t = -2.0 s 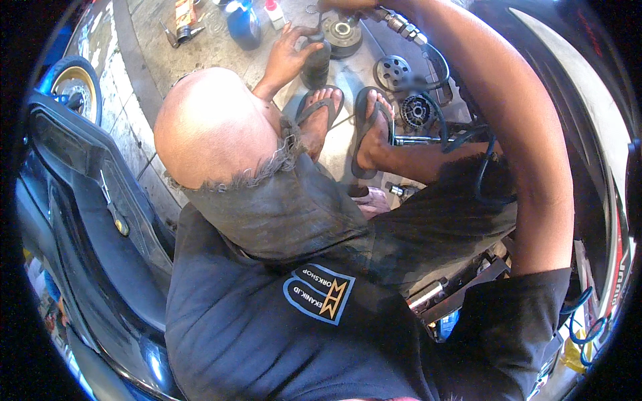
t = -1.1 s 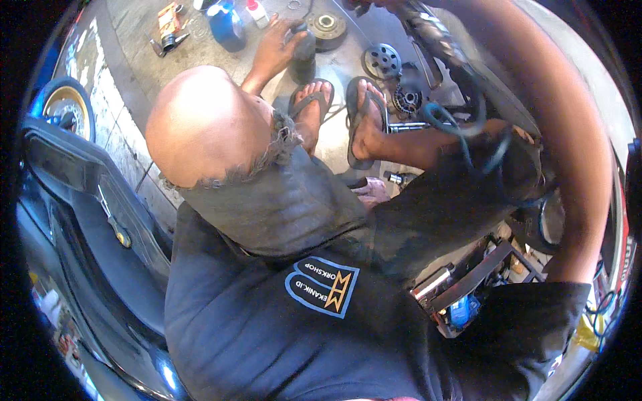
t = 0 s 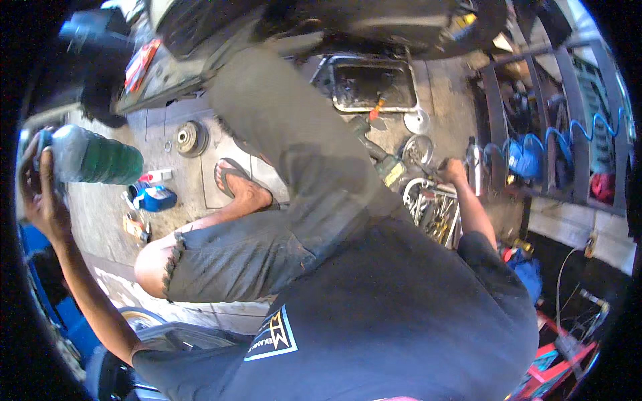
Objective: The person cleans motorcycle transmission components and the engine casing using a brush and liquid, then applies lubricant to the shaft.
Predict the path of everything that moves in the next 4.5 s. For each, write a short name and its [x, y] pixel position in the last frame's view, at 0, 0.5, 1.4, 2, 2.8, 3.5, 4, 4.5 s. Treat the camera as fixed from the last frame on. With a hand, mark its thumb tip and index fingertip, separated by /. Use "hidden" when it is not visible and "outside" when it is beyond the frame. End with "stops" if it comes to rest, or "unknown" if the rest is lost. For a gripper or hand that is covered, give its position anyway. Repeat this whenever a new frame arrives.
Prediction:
clear plastic bottle of dark green liquid: [92, 157] [426, 127] [396, 104] [418, 92] [356, 78] [354, 81] [367, 85] [377, 91]
left hand: [45, 156]/[41, 140] [446, 33]/[433, 22] [270, 60]/[273, 55] [164, 123]/[168, 117] [168, 171]/[167, 168] [165, 172]/[166, 167] [162, 172]/[164, 167] [160, 175]/[162, 171]
right hand: [444, 173]/[443, 170] [457, 165]/[424, 110] [401, 99]/[391, 99] [425, 90]/[432, 83] [377, 73]/[372, 66] [383, 81]/[376, 75] [407, 88]/[392, 85] [414, 92]/[400, 90]

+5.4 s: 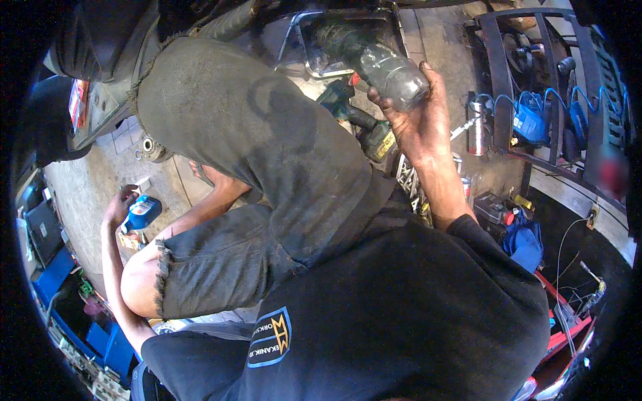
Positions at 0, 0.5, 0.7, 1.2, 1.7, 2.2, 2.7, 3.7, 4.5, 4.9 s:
clear plastic bottle of dark green liquid: [373, 62] [399, 68] [405, 68] [411, 68] [410, 67] [450, 66] [451, 76] [426, 81] [342, 62] [344, 59]
right hand: [427, 66]/[397, 63] [444, 74]/[412, 66] [449, 77]/[419, 70] [455, 81]/[429, 74] [459, 82]/[427, 70] [499, 91]/[470, 75] [496, 97]/[464, 82] [472, 94]/[449, 84] [379, 51]/[360, 42] [394, 49]/[370, 39]

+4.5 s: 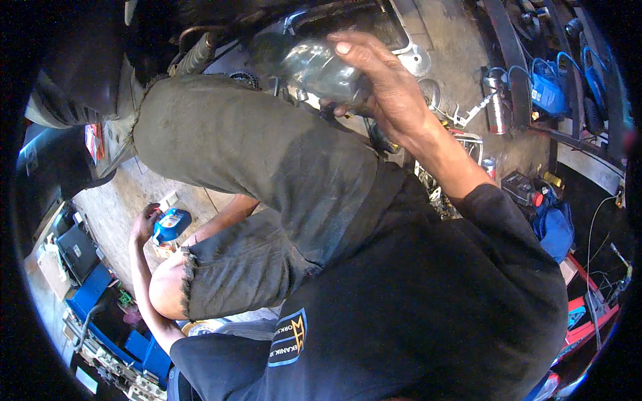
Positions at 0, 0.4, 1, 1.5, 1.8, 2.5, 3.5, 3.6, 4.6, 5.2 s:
clear plastic bottle of dark green liquid: [313, 66] [312, 63] [288, 64] [287, 81] [279, 79] [299, 76] [368, 68] [372, 70] [403, 75] [340, 75]
left hand: [157, 210]/[158, 204] [158, 208]/[158, 202] [161, 212]/[161, 205] [162, 213]/[162, 207] [160, 214]/[159, 207] [160, 213]/[161, 206] [159, 210]/[159, 205] [159, 209]/[159, 204] [203, 87]/[191, 15] [207, 70]/[195, 9]
right hand: [343, 47]/[331, 40] [355, 42]/[337, 35] [336, 49]/[320, 38] [330, 64]/[317, 57] [325, 58]/[311, 52] [352, 61]/[337, 54] [423, 60]/[400, 55] [425, 60]/[402, 55] [459, 83]/[438, 65] [400, 67]/[372, 56]

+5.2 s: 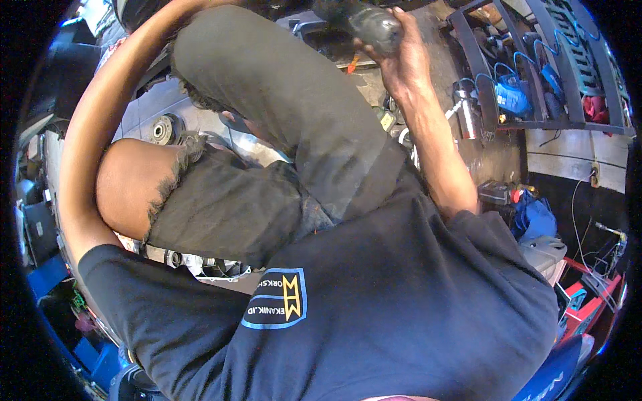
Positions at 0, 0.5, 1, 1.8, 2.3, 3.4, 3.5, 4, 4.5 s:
clear plastic bottle of dark green liquid: [361, 20] [348, 21] [349, 15] [421, 34] [343, 28] [334, 36] [338, 36] [358, 37] [375, 40]
right hand: [401, 12]/[382, 14] [373, 2]/[364, 4] [387, 8]/[373, 8] [456, 40]/[441, 38] [389, 19]/[370, 23] [375, 28]/[358, 34] [379, 29]/[362, 34] [398, 36]/[380, 38] [411, 39]/[391, 42]

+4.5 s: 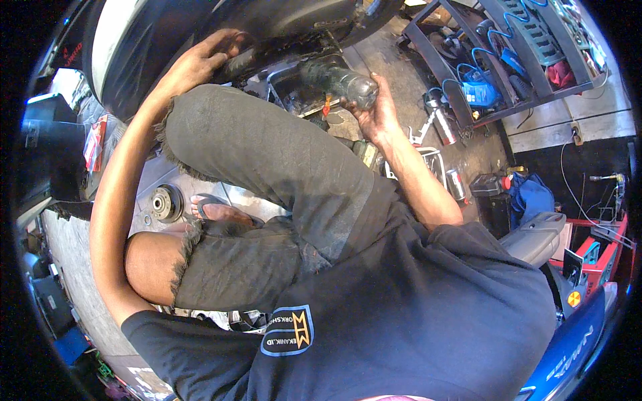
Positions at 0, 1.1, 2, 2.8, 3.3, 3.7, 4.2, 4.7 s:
clear plastic bottle of dark green liquid: [341, 83] [363, 82] [331, 90] [307, 78] [300, 90] [308, 105] [377, 93] [413, 98]
left hand: [224, 55]/[239, 31] [224, 56]/[241, 32] [163, 124]/[171, 111] [165, 180]/[166, 177] [152, 210]/[151, 204] [150, 217]/[150, 213] [150, 221]/[151, 220] [154, 228]/[156, 226]
right hand: [373, 75]/[356, 81] [397, 76]/[380, 81] [350, 107]/[345, 91] [337, 87]/[329, 73] [341, 71]/[328, 64] [335, 124]/[319, 103] [366, 126]/[364, 107] [400, 107]/[414, 98]

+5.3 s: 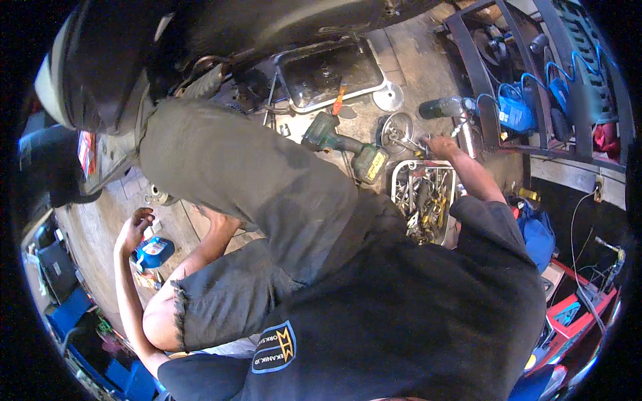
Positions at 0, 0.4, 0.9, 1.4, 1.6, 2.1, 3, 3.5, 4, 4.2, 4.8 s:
metal air blow gun with blue coiled hose: [429, 146] [436, 149] [246, 157] [222, 116] [234, 106] [261, 89] [307, 75] [328, 68] [238, 127] [227, 129] [277, 86]
left hand: [150, 218]/[150, 212] [157, 233]/[157, 227] [156, 241]/[155, 237] [161, 244]/[160, 238] [164, 246]/[163, 238] [169, 243]/[167, 236] [172, 245]/[170, 239] [171, 245]/[169, 239] stops
right hand: [429, 151]/[422, 137] [432, 159]/[434, 146] [262, 142]/[260, 129] [238, 111]/[249, 107] [249, 94]/[260, 93] [278, 82]/[285, 82] [323, 77]/[331, 78] [336, 58]/[343, 65] [263, 103]/[263, 97] [255, 105]/[252, 97] [300, 79]/[301, 69]

